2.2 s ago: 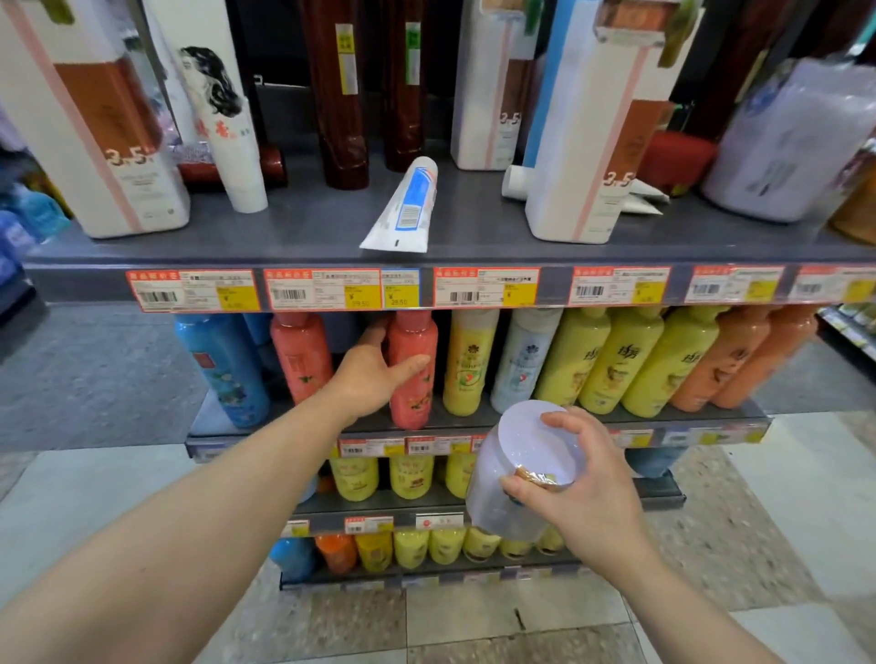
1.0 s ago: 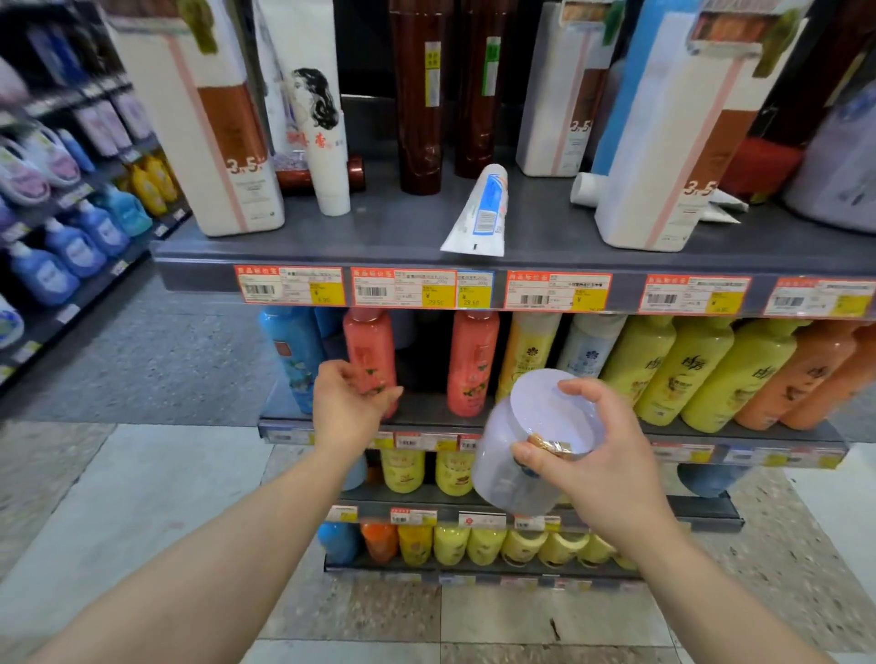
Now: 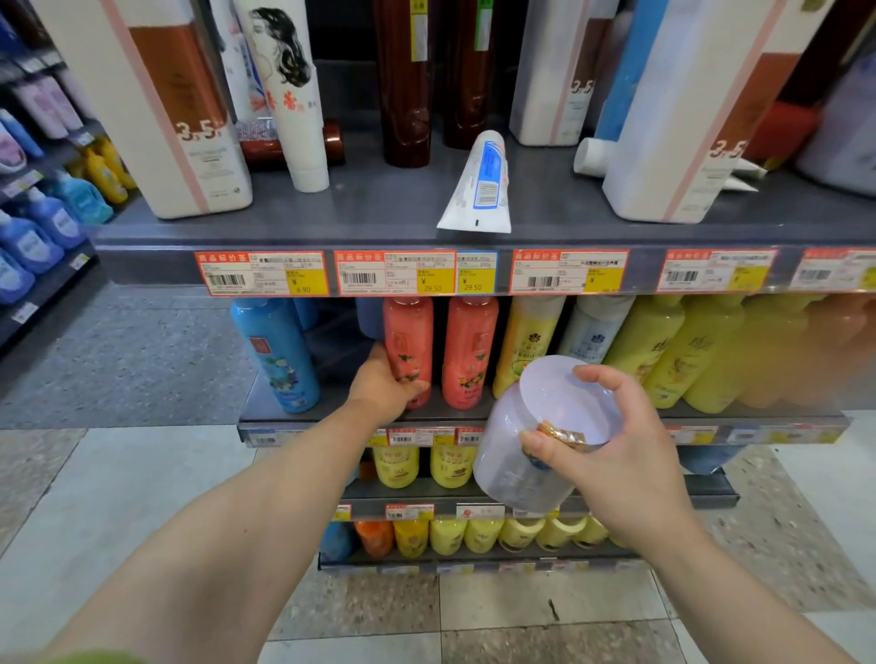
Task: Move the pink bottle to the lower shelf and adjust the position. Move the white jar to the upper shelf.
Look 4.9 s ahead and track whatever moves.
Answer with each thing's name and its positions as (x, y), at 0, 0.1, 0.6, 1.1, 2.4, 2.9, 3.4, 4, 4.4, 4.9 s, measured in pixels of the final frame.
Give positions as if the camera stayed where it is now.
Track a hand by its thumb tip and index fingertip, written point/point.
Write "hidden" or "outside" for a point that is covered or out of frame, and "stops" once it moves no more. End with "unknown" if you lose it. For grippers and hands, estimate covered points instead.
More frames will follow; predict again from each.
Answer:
white jar with gold tag: (543, 434) (546, 432) (560, 438) (589, 337) (538, 126) (537, 112) (550, 102) (550, 102) (534, 104) (541, 96)
white tube with blue label: (480, 185) (480, 185) (480, 185) (480, 185) (416, 168) (426, 181) stops
left hand: (426, 383)/(400, 353) (429, 386)/(401, 355) (432, 388)/(397, 339) (449, 356)/(423, 314) (358, 213)/(350, 205) (348, 190)/(376, 171) (295, 162)/(291, 130) (268, 159)/(265, 115) (260, 159)/(253, 113) (381, 88)/(365, 43)
right hand: (524, 437)/(571, 373) (522, 434)/(572, 371) (543, 435)/(600, 361) (579, 289)/(665, 177) (506, 12)/outside (504, 46)/outside (470, 170)/(505, 80) (520, 88)/outside (492, 14)/outside (501, 22)/outside

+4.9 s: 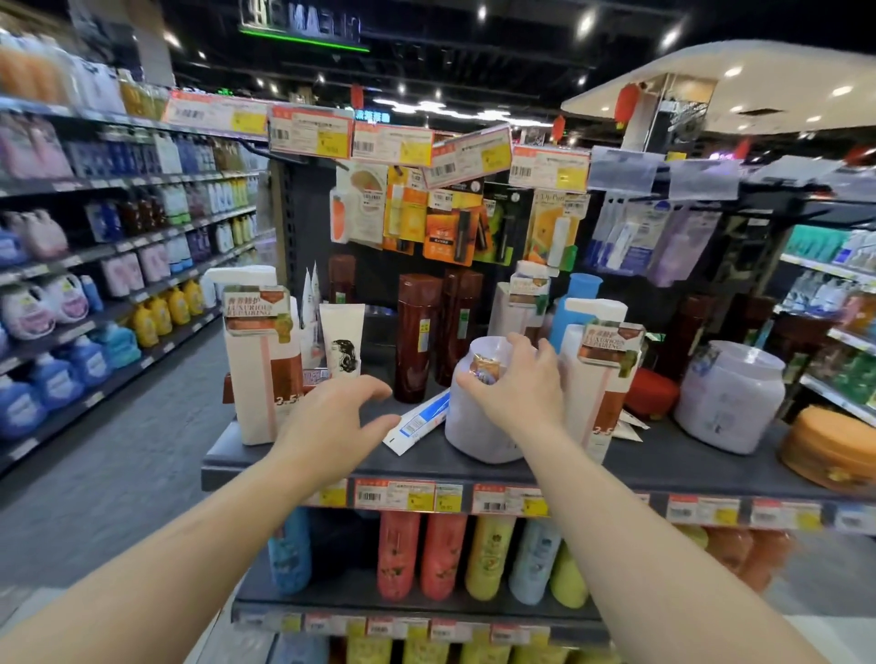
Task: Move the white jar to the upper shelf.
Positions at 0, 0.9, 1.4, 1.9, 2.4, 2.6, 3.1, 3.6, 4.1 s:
white jar with gold tag: (486, 401) (629, 437) (760, 418) (697, 418) (705, 419) stops
large white pump bottle: (597, 387) (597, 387) (597, 387) (597, 387) (599, 386) (592, 386) (506, 368) (517, 355) (516, 352)
blue bottle: (575, 307) (575, 307) (575, 307) (575, 307) (575, 307) (575, 307) (575, 307) (575, 307) (572, 338)
left hand: (397, 408)/(391, 378) (644, 522)/(612, 434) (700, 437)/(681, 397) (601, 409)/(556, 367) (639, 408)/(572, 352) (625, 406)/(564, 359) (540, 384)/(478, 344) (550, 369)/(495, 334) (564, 374)/(498, 321)
right hand: (464, 364)/(512, 329) (615, 440)/(674, 369) (749, 393)/(788, 348) (681, 380)/(706, 346) (693, 385)/(728, 342) (681, 383)/(701, 339) (625, 394)/(638, 346) (611, 407)/(621, 357) (576, 364)/(599, 324)

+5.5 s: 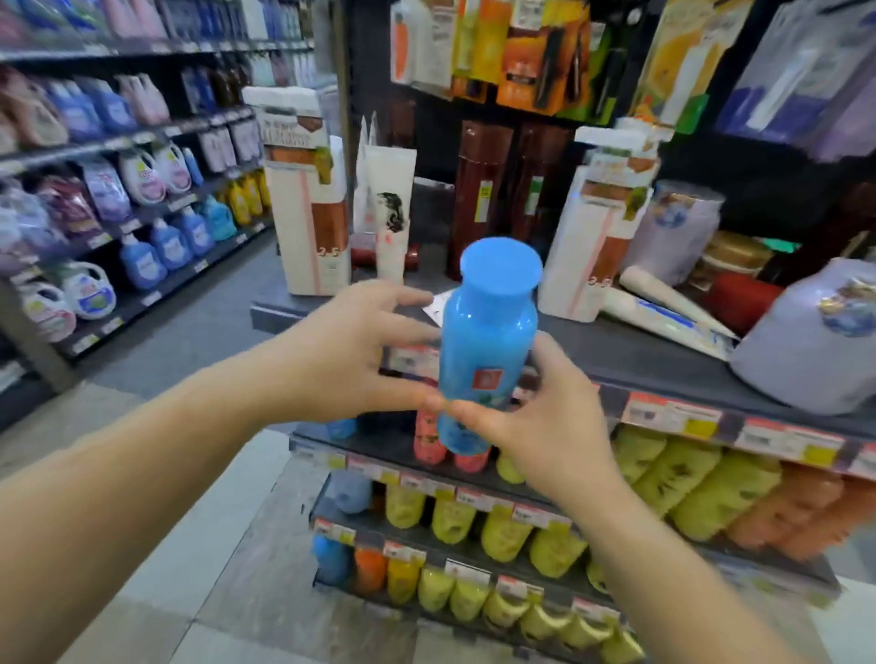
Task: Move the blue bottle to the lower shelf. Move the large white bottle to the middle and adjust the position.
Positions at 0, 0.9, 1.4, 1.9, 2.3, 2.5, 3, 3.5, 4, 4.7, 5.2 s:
blue bottle: (486, 345) (362, 445) (374, 404) (375, 405) (383, 404) (384, 406) (385, 424) stops
large white pump bottle: (305, 199) (305, 199) (305, 199) (305, 199) (305, 199) (305, 199) (305, 199) (310, 206) (368, 162) (599, 272) (600, 270)
left hand: (449, 400)/(464, 343) (352, 463)/(353, 440) (328, 443)/(344, 407) (316, 437)/(329, 404) (308, 432)/(319, 396) (310, 423)/(319, 388) (255, 408)/(289, 367) (287, 238)/(270, 160) (352, 208)/(355, 145) (591, 302)/(582, 237) (625, 318)/(605, 267)
right hand: (440, 409)/(478, 339) (349, 472)/(369, 424) (358, 416)/(382, 391) (363, 408)/(387, 389) (369, 405)/(392, 391) (370, 406)/(393, 392) (319, 407)/(332, 381) (278, 248)/(334, 199) (341, 215)/(366, 160) (596, 314)/(631, 265) (570, 328)/(584, 277)

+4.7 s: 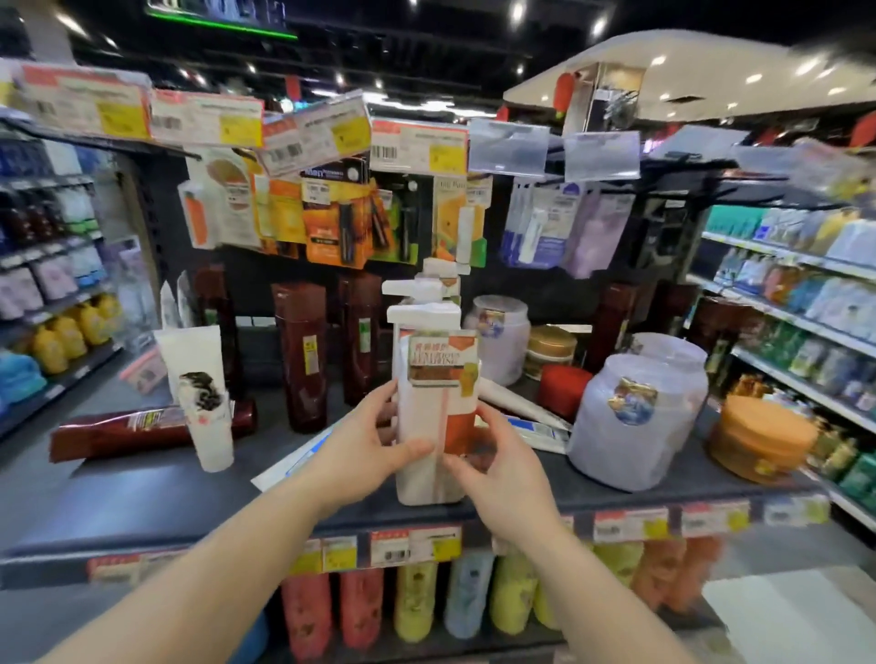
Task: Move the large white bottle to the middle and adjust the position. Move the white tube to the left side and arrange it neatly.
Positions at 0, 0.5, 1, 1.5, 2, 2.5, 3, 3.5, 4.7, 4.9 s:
large white pump bottle: (434, 408) (434, 404) (442, 396) (441, 394) (440, 395) (442, 392) (451, 388) stops
white tube with blue label: (534, 434) (534, 434) (534, 434) (495, 417) (510, 454) (495, 429) (520, 400) (454, 528) (6, 532) outside
white tube with blue label: (520, 403) (520, 403) (520, 403) (502, 392) (489, 387) (507, 403) (538, 377) hidden (49, 510) (68, 460)
left hand: (431, 444)/(412, 376) (464, 455)/(442, 396) (461, 439)/(442, 385) (457, 436)/(436, 381) (459, 437)/(439, 381) (457, 437)/(442, 384) (470, 455)/(446, 390) (413, 473)/(424, 415) (42, 479)/(28, 439) (14, 460)/(21, 426)
right hand: (438, 455)/(459, 397) (418, 475)/(425, 411) (452, 468)/(443, 414) (495, 431)/(504, 399) (467, 415)/(486, 388) (489, 444)/(502, 409) (518, 412)/(532, 388) (445, 499)/(428, 479) (104, 426)/(34, 459) (77, 474)/(46, 477)

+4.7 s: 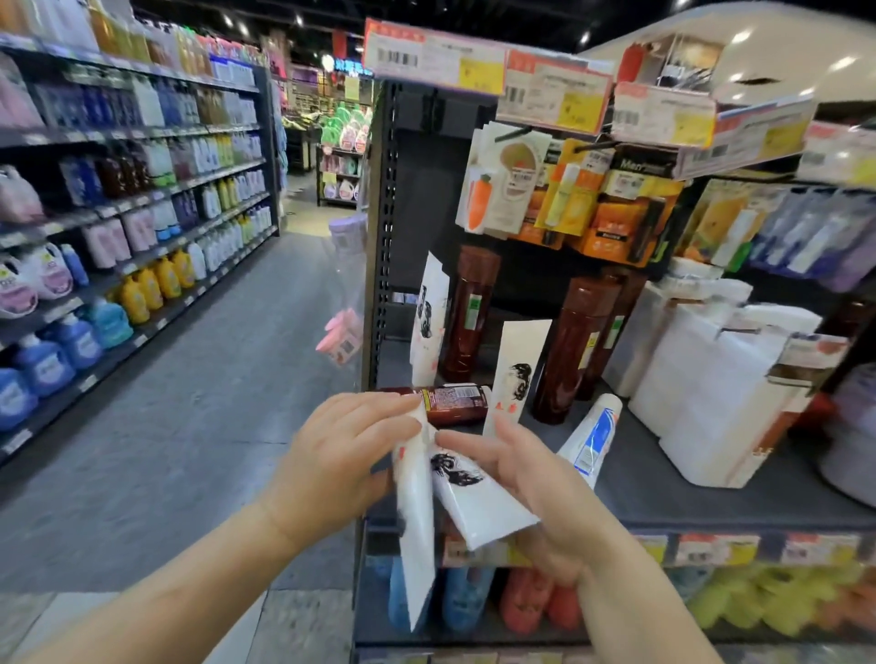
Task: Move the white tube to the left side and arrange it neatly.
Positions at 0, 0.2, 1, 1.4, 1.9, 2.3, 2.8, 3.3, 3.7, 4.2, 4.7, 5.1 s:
white tube with blue label: (590, 442) (590, 442) (590, 442) (590, 442) (590, 442) (590, 442) (590, 442) (590, 442) (590, 442) (590, 442) (619, 439) (613, 415)
white tube with blue label: (413, 507) (407, 451) (415, 392) stops
white tube with blue label: (472, 493) (477, 446) (471, 414) (469, 408) (468, 405) (485, 402) stops
dark brown bottle: (441, 405) (441, 405) (441, 405) (441, 405) (398, 375) (461, 330) (478, 334) (562, 342) (656, 354) (703, 409) (693, 408) (657, 384)
left hand: (419, 458)/(420, 421) (434, 443)/(431, 410) (434, 452)/(425, 409) (369, 398)/(350, 359) (386, 382)/(366, 343) (467, 280)/(476, 257) (499, 286)/(490, 270) (568, 295)/(582, 265) (688, 302)/(702, 272) (701, 394)/(694, 329) (630, 472)/(605, 421) (619, 436)/(598, 401)
right hand: (486, 415)/(425, 440) (477, 459)/(432, 457) (442, 475)/(452, 435) (443, 467)/(454, 434) (445, 472)/(451, 438) (543, 470)/(538, 440) (563, 458)/(558, 427) (593, 444)/(572, 422) (605, 415)/(635, 365) (661, 448)/(680, 421) (663, 463)/(680, 419) (632, 440)/(647, 408)

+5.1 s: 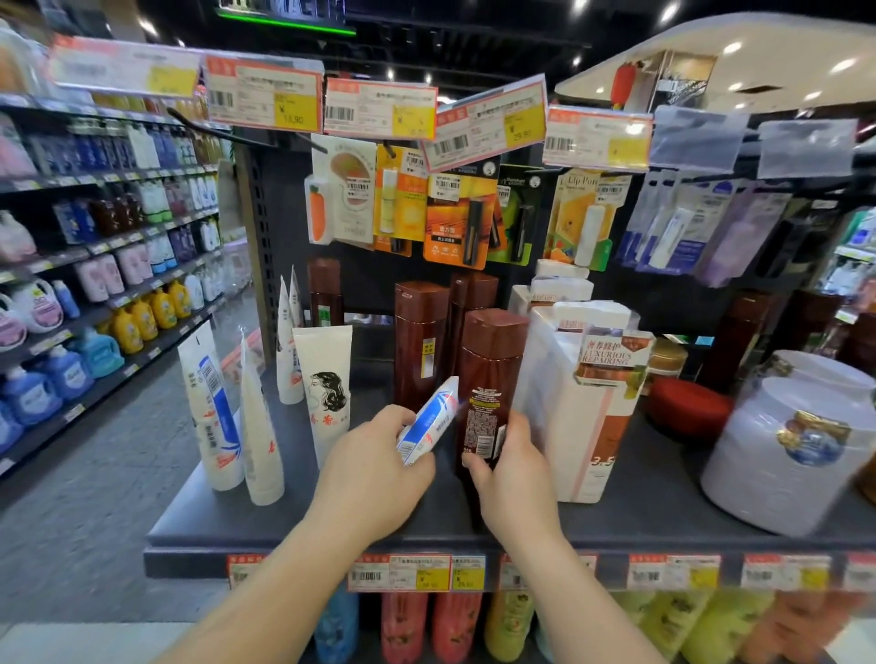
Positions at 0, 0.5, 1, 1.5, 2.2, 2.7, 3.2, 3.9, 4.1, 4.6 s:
white tube with blue label: (426, 424) (403, 445) (406, 464) (403, 421) (394, 422) stops
white tube with blue label: (212, 407) (212, 407) (212, 407) (217, 406) (222, 406) (278, 366) (285, 366) (276, 363) stops
white tube with blue label: (259, 424) (259, 424) (259, 424) (259, 424) (263, 417) (269, 407) (274, 396) (287, 397) (289, 396) (290, 404)
dark brown bottle: (487, 390) (478, 366) (482, 359) stops
left hand: (432, 447)/(420, 410) (408, 464)/(399, 431) (425, 452)/(414, 439) (228, 358)/(225, 358) (224, 476)/(242, 424) (264, 430)/(272, 392) (272, 423)/(277, 391) (265, 420)/(265, 391) (263, 417)/(264, 386) (262, 422)/(274, 387)
right hand: (468, 452)/(489, 417) (462, 419)/(486, 392) (426, 480)/(417, 434) (374, 476)/(385, 450) (217, 490)/(246, 428) (208, 456)/(242, 433) (207, 439)/(243, 425) (222, 436)/(257, 417) (221, 432)/(260, 418) (202, 439)/(259, 428)

